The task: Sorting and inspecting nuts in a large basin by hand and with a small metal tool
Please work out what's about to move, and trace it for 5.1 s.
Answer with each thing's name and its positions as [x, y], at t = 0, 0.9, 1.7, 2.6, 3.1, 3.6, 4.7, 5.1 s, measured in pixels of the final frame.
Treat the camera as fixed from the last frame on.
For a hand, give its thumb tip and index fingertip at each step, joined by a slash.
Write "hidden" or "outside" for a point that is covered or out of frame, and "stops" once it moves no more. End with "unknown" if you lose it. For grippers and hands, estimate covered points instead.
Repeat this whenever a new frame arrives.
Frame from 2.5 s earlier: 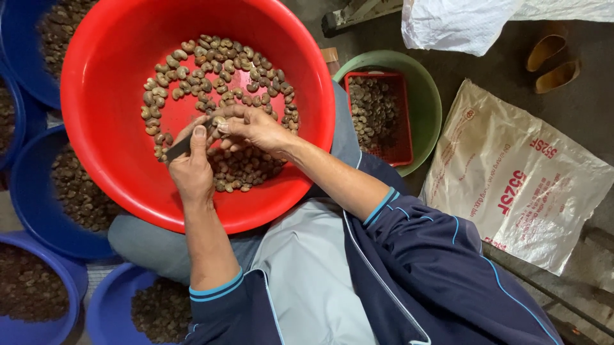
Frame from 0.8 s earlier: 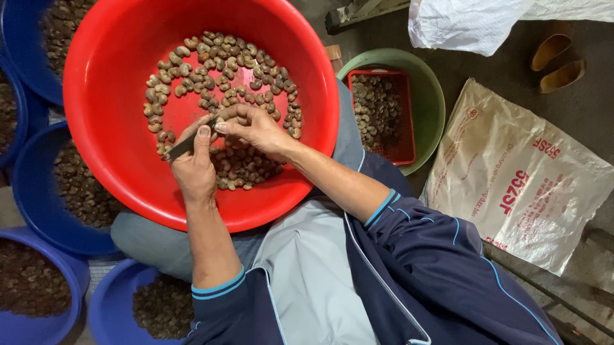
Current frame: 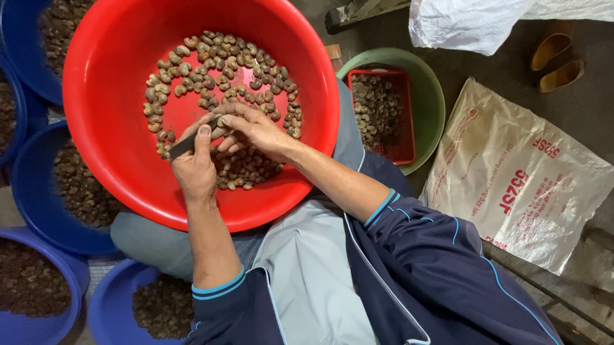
brown cashew nut: [220, 122] [220, 121] [221, 120] [221, 120] [223, 122] [258, 106] hidden hidden
left hand: [207, 126]/[208, 116] [197, 129]/[201, 120] [197, 129]/[201, 121] [199, 129]/[203, 121] [202, 131]/[205, 122] [195, 130]/[199, 120] [190, 131]/[192, 122] [190, 128]/[192, 120]
right hand: [228, 117]/[216, 110] [227, 121]/[220, 112] [228, 117]/[220, 112] [230, 117]/[219, 114] [229, 119]/[219, 115] [260, 104]/[254, 96] [248, 137]/[236, 128] [240, 166]/[233, 165]

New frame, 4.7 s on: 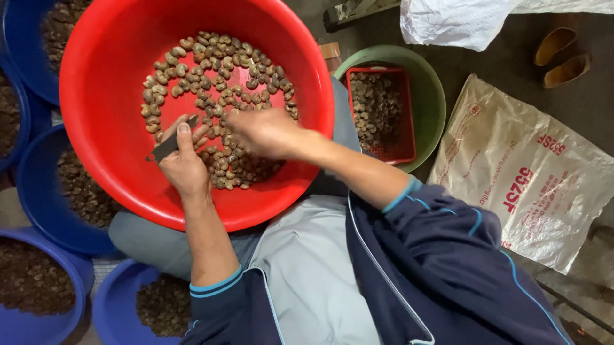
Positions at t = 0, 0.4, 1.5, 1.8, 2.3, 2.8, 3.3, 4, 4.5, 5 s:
right hand: [241, 132]/[229, 123] [236, 161]/[229, 161] [214, 116]/[213, 108] [212, 118]/[212, 110] [211, 116]/[210, 111] [212, 120]/[209, 111] [211, 118]/[209, 112] [209, 124]/[207, 114] [211, 123]/[207, 114] [209, 117]/[202, 107]

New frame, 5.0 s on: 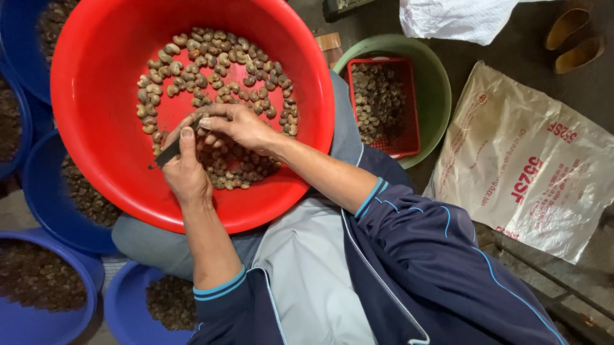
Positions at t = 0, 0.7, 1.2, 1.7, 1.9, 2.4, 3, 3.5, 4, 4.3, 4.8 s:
small flat metal knife: [174, 149] [172, 151] [171, 149] [170, 147] [171, 147] [147, 155] [156, 150] [139, 158] [153, 154] [164, 151] [165, 153]
left hand: [186, 132]/[187, 122] [184, 133]/[184, 122] [185, 133]/[185, 124] [186, 131]/[186, 122] [182, 132]/[182, 123] [159, 139]/[160, 127] [166, 136]/[165, 123] [140, 144]/[146, 126] [161, 138]/[167, 124] [175, 136]/[179, 123] [183, 137]/[184, 125]
right hand: [206, 121]/[198, 112] [205, 123]/[198, 117] [207, 121]/[200, 118] [206, 120]/[199, 116] [205, 118]/[197, 118] [354, 44]/[351, 39] [325, 62]/[321, 45] [219, 140]/[215, 136] [199, 124]/[192, 117] [198, 129]/[188, 109] [199, 131]/[185, 112]

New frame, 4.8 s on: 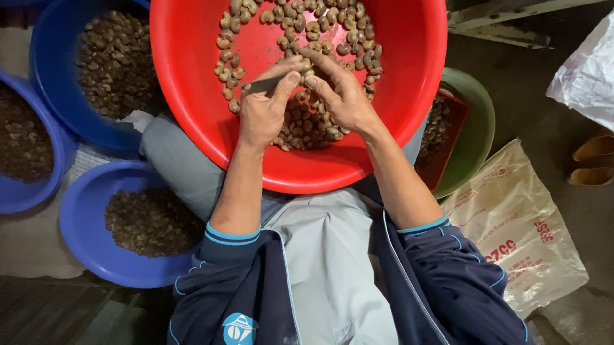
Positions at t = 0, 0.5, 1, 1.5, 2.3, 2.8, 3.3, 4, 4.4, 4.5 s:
small flat metal knife: [269, 83] [273, 84] [270, 84] [273, 83] [274, 82] stops
right hand: [310, 80]/[304, 52] [311, 82]/[309, 55] [314, 84]/[314, 58] [315, 87]/[316, 60] [318, 87]/[317, 61] [320, 74]/[311, 59] [324, 73]/[314, 53] [323, 74]/[315, 53] [321, 75]/[314, 55] [317, 76]/[313, 55]

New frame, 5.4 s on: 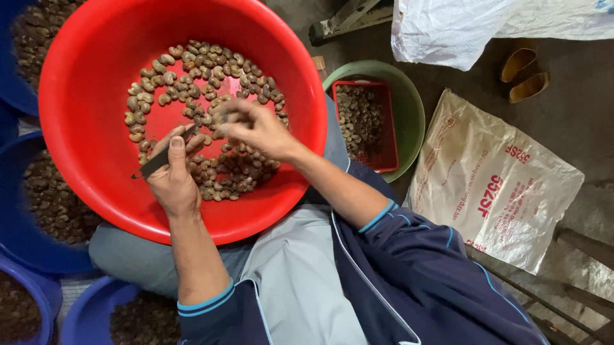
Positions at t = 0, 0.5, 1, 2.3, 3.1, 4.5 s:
small flat metal knife: [162, 157] [160, 153] [156, 157] [121, 166] [134, 169] [143, 166]
left hand: [176, 139]/[180, 129] [175, 137]/[175, 125] [171, 145]/[172, 131] [135, 151]/[135, 139] [154, 152]/[152, 140] [163, 151]/[159, 139]
right hand: [224, 129]/[220, 110] [380, 97]/[387, 91] [375, 80]/[382, 67] [214, 169]/[197, 158] [180, 140]/[168, 122] [183, 144]/[172, 124]

